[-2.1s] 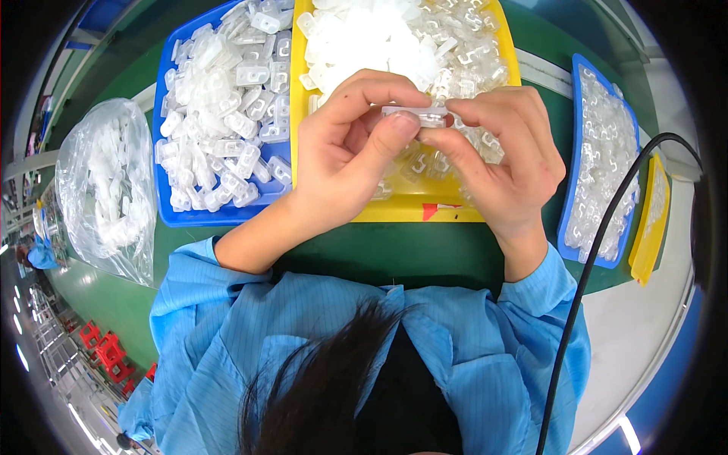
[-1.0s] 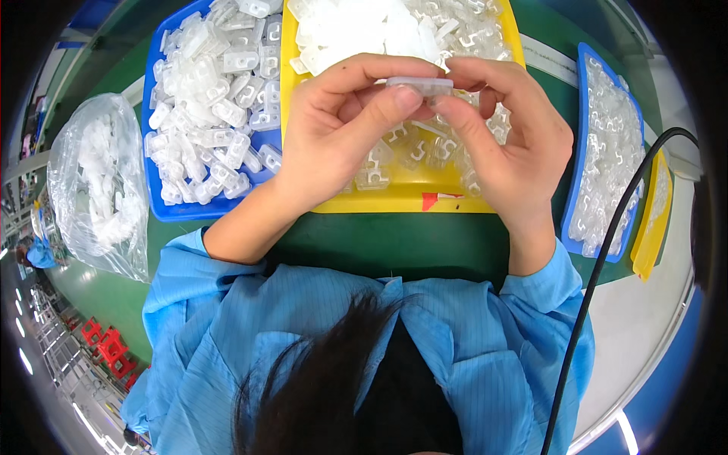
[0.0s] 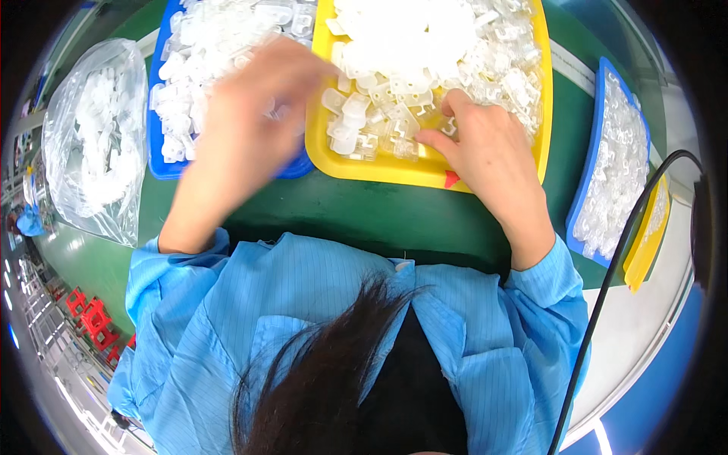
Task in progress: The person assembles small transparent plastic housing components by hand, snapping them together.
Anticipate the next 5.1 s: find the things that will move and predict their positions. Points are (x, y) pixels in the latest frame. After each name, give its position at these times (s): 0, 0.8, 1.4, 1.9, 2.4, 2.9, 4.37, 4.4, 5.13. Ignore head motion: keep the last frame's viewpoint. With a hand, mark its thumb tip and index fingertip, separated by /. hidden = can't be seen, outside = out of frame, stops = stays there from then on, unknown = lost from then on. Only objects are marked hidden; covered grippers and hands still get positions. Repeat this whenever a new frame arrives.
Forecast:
frosted plastic housing shell: hidden hidden (450, 41) (461, 47) (469, 48) (465, 54) (460, 75) (461, 75) (455, 70)
clear plastic clip insert: (447, 127) (470, 124) (464, 53) (472, 57) (477, 55) (469, 58) (465, 81) (466, 81) (459, 73)
left hand: (309, 90)/(324, 73) (377, 39)/(377, 16) (445, 59)/(451, 34) (444, 70)/(458, 37) (451, 70)/(469, 35) (445, 82)/(469, 33) (461, 96)/(460, 64) (460, 96)/(462, 64) (455, 81)/(462, 62)
right hand: (432, 133)/(456, 117) (478, 137)/(478, 111) (475, 68)/(476, 49) (481, 71)/(480, 53) (481, 69)/(483, 53) (474, 65)/(478, 52) (476, 97)/(484, 72) (475, 98)/(483, 73) (475, 91)/(488, 68)

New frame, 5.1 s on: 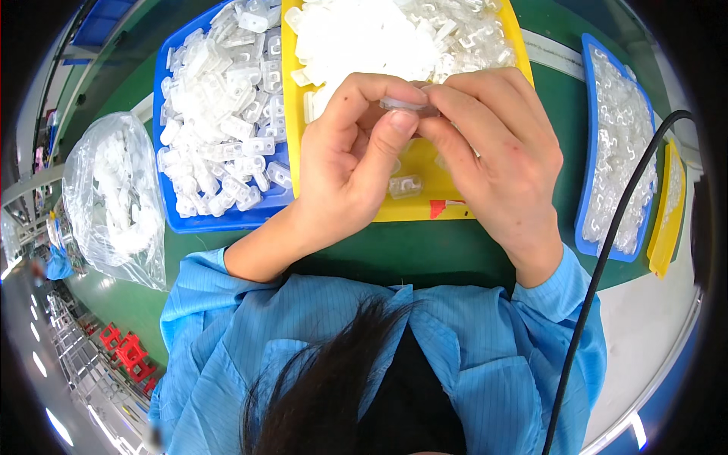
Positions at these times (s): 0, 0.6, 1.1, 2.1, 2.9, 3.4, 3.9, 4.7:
frosted plastic housing shell: hidden hidden hidden hidden (386, 119) (393, 84) (414, 77) (422, 90)
clear plastic clip insert: hidden hidden hidden (402, 187) (439, 135) (463, 101) (421, 92) (430, 92)
left hand: (405, 118)/(411, 94) (391, 118)/(412, 93) (369, 101)/(406, 81) (209, 112)/(205, 71) (385, 130)/(384, 119) (391, 107)/(399, 78) (400, 101)/(407, 67) (405, 119)/(414, 75)
right hand: (433, 119)/(437, 94) (424, 125)/(436, 102) (423, 117)/(440, 92) (409, 177)/(417, 164) (434, 158)/(451, 146) (458, 112)/(467, 99) (429, 92)/(429, 79) (432, 97)/(440, 88)

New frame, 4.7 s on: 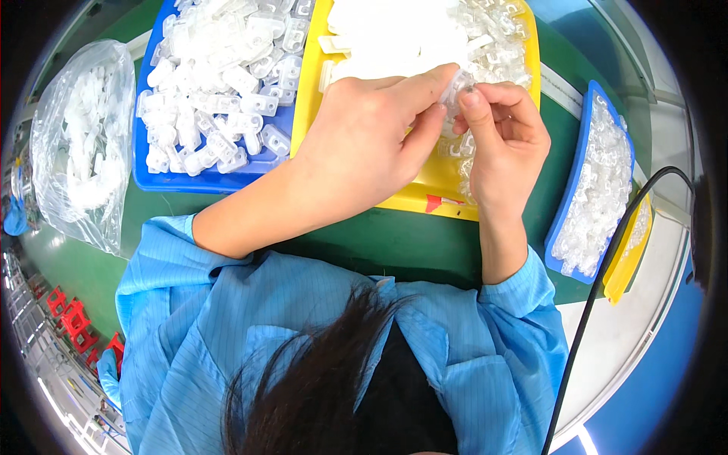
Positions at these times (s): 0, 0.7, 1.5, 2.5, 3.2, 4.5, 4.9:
frosted plastic housing shell: (455, 88) (449, 92) (450, 89) (446, 108) (444, 115) (452, 110) (451, 110)
clear plastic clip insert: (461, 92) (452, 95) (451, 94) (451, 114) (452, 120) (460, 116) (459, 115)
left hand: (430, 110)/(452, 72) (435, 120)/(442, 75) (434, 122)/(442, 78) (444, 128)/(449, 94) (441, 121)/(455, 105) (438, 99)/(463, 103) (437, 101)/(464, 100)
right hand: (463, 97)/(470, 91) (454, 93)/(463, 94) (444, 105)/(467, 106) (456, 127)/(483, 111) (452, 127)/(481, 118) (454, 125)/(486, 117) (458, 126)/(489, 125)

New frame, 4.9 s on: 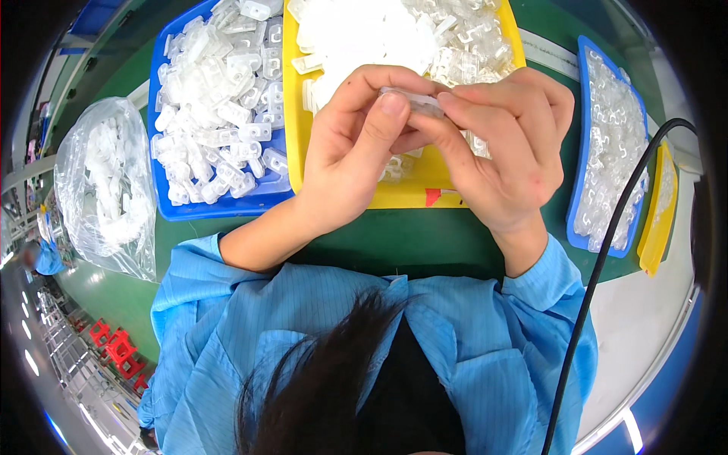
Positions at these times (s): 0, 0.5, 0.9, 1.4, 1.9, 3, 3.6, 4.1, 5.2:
frosted plastic housing shell: (414, 101) (410, 100) (408, 73) hidden hidden hidden hidden hidden hidden
clear plastic clip insert: (423, 105) (421, 103) (416, 80) hidden hidden hidden hidden hidden hidden
frosted plastic housing shell: hidden hidden hidden hidden hidden (389, 56) (418, 62) (422, 69) (412, 78)
clear plastic clip insert: hidden hidden hidden hidden (497, 162) (430, 58) (425, 70) (427, 73) (416, 82)
left hand: (392, 97)/(425, 88) (394, 98)/(425, 89) (386, 76)/(407, 50) (204, 88)/(202, 61) (399, 143)/(409, 125) (404, 69)/(411, 50) (409, 91)/(409, 49) (405, 99)/(412, 59) (404, 109)/(402, 67)
right hand: (430, 115)/(454, 107) (422, 111)/(445, 93) (432, 94)/(446, 79) (458, 121)/(463, 112) (497, 174)/(495, 159) (435, 76)/(435, 54) (436, 85)/(437, 66) (437, 86)/(439, 69) (422, 88)/(429, 76)

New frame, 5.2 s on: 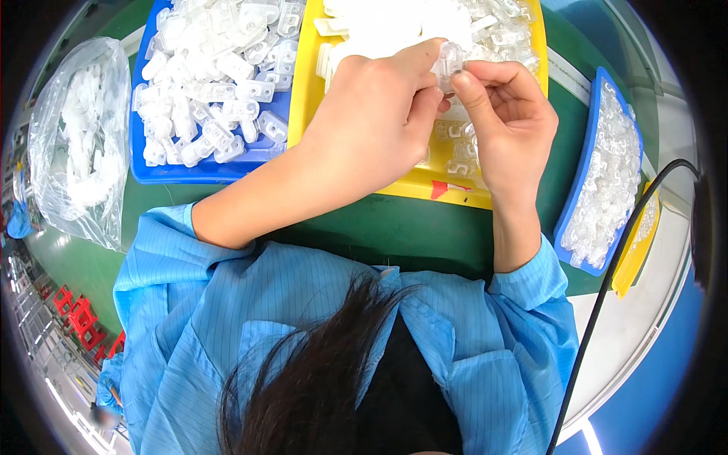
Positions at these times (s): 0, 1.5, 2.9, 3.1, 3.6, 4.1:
frosted plastic housing shell: (448, 66) (454, 97) (448, 89) (449, 90) (450, 84) (452, 81)
clear plastic clip insert: (452, 71) (460, 101) (457, 95) (461, 97) (461, 91) (464, 89)
left hand: (433, 95)/(440, 52) (439, 108)/(460, 79) (445, 95)/(466, 79) (446, 100)/(467, 88) (438, 90)/(449, 56) (442, 86)/(455, 58)
right hand: (456, 79)/(465, 69) (470, 116)/(489, 98) (464, 111)/(488, 89) (462, 113)/(488, 91) (459, 108)/(490, 82) (460, 102)/(495, 86)

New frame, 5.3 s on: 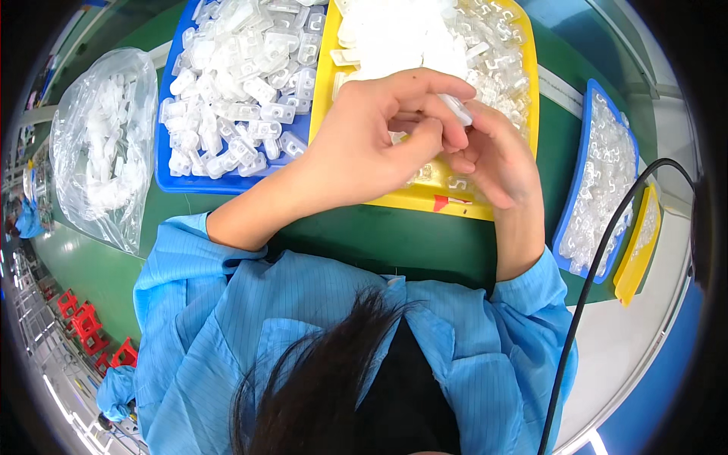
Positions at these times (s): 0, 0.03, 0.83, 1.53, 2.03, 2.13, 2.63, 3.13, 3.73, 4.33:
frosted plastic housing shell: (455, 109) (456, 111) (465, 137) (476, 147) hidden hidden hidden hidden hidden hidden
clear plastic clip insert: (458, 113) (460, 114) (466, 140) (477, 150) hidden hidden hidden hidden hidden hidden
frosted plastic housing shell: hidden hidden hidden hidden (375, 165) (375, 165) (384, 165) (408, 131) (440, 87) (435, 69)
clear plastic clip insert: hidden hidden hidden hidden hidden hidden (456, 181) (450, 180) (459, 91) (448, 80)
left hand: (437, 116)/(466, 91) (437, 125)/(469, 93) (442, 146)/(461, 128) (451, 144)/(468, 124) (208, 10)/(203, 2) (222, 13)/outside (368, 169)/(389, 149) (368, 168)/(404, 153) (439, 111)/(448, 80) (431, 90)/(439, 58)
right hand: (469, 101)/(455, 118) (471, 100)/(458, 119) (468, 117)/(463, 144) (477, 119)/(478, 157) (501, 116)/(490, 132) (492, 126)/(485, 138) (469, 167)/(475, 163) (467, 187)/(461, 170) (461, 115)/(476, 115) (459, 95)/(457, 80)

